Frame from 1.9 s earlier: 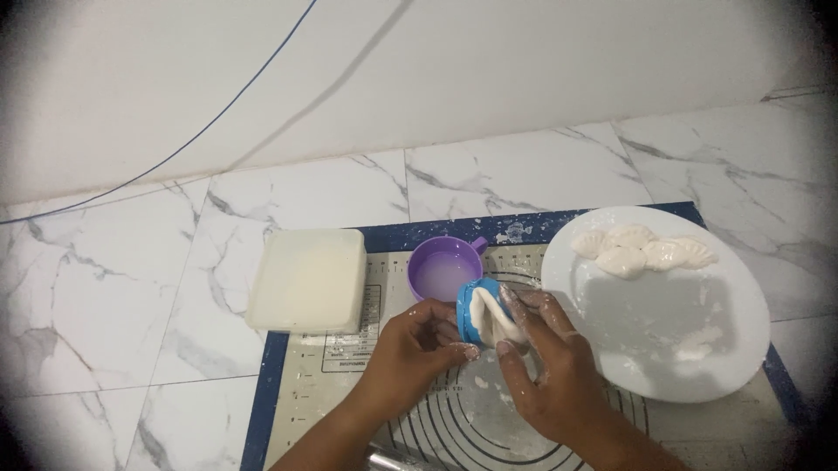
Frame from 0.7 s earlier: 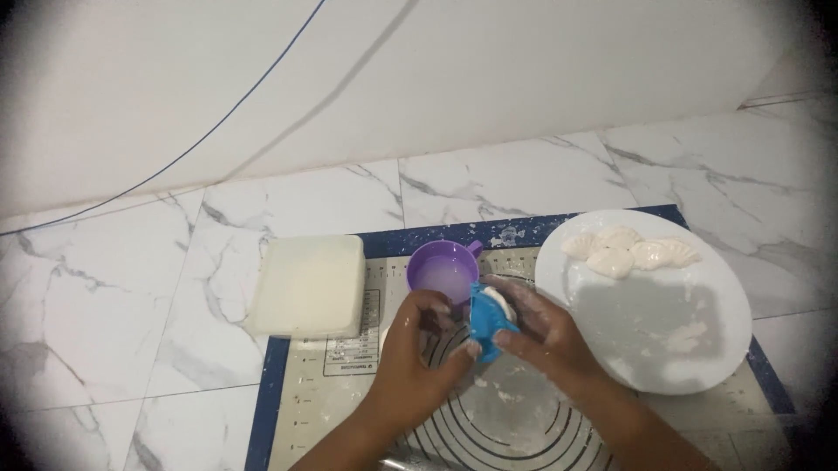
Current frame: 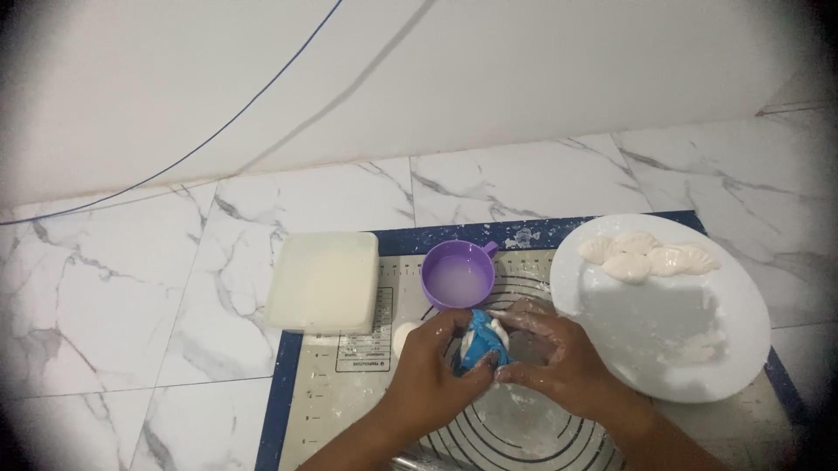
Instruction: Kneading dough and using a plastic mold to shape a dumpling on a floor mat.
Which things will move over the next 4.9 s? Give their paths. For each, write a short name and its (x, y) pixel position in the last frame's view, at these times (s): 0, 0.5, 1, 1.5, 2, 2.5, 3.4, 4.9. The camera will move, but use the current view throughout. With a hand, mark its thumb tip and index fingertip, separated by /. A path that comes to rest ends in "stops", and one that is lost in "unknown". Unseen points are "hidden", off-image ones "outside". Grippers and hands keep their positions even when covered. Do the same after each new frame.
blue plastic dumpling mold: (483, 340) (479, 336) (475, 331) (473, 337) (470, 335) (467, 327) (460, 318) (445, 305)
piece of white dough: (500, 332) (499, 328) (496, 331) (492, 350) (488, 370) (482, 366) hidden (496, 341)
left hand: (489, 366)/(483, 329) (490, 359)/(481, 321) (476, 351)/(472, 320) (472, 354)/(479, 320) (468, 346)/(475, 317) (464, 337)/(468, 307) (456, 323)/(464, 300) (441, 306)/(442, 289)
right hand: (495, 381)/(491, 322) (503, 348)/(496, 319) (506, 343)/(509, 328) (499, 363)/(471, 319) (497, 357)/(480, 315) (494, 353)/(488, 323) (477, 361)/(482, 331) (490, 368)/(503, 315)

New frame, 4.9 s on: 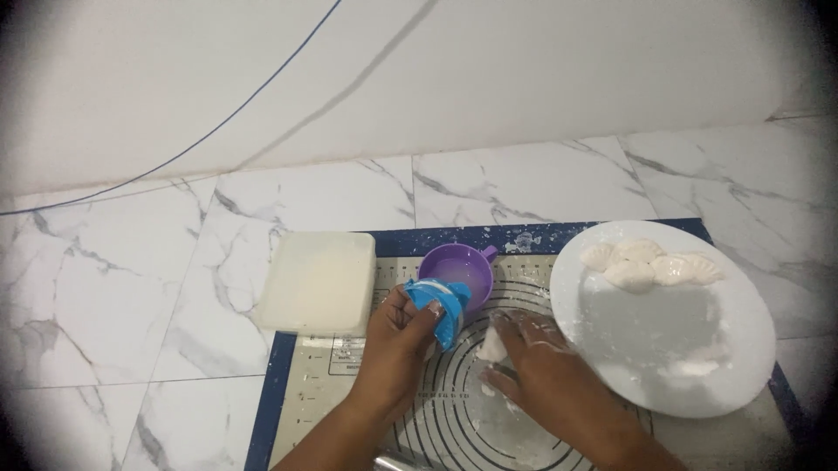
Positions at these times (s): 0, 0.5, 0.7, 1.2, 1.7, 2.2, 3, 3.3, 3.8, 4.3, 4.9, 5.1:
piece of white dough: (492, 345) (479, 352) (471, 356) (489, 359) (506, 362) (498, 360) hidden hidden (515, 367) hidden hidden hidden
right hand: (485, 373)/(500, 319) (486, 370)/(487, 335) (476, 375)/(473, 336) (474, 376)/(457, 345) (512, 387)/(506, 341) (516, 391)/(490, 363) (493, 406)/(487, 369) (505, 414)/(484, 374) (516, 383)/(504, 360) (526, 418)/(490, 389) (529, 425)/(509, 401) (528, 460)/(497, 427)

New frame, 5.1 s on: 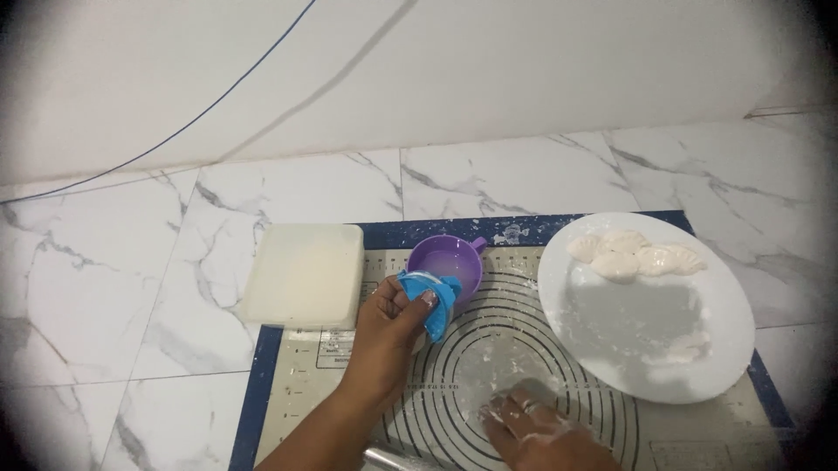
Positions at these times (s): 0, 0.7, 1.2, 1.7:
right hand: (517, 448)/(487, 417) (511, 398)/(485, 366) (519, 424)/(498, 396) (545, 388)/(523, 356)

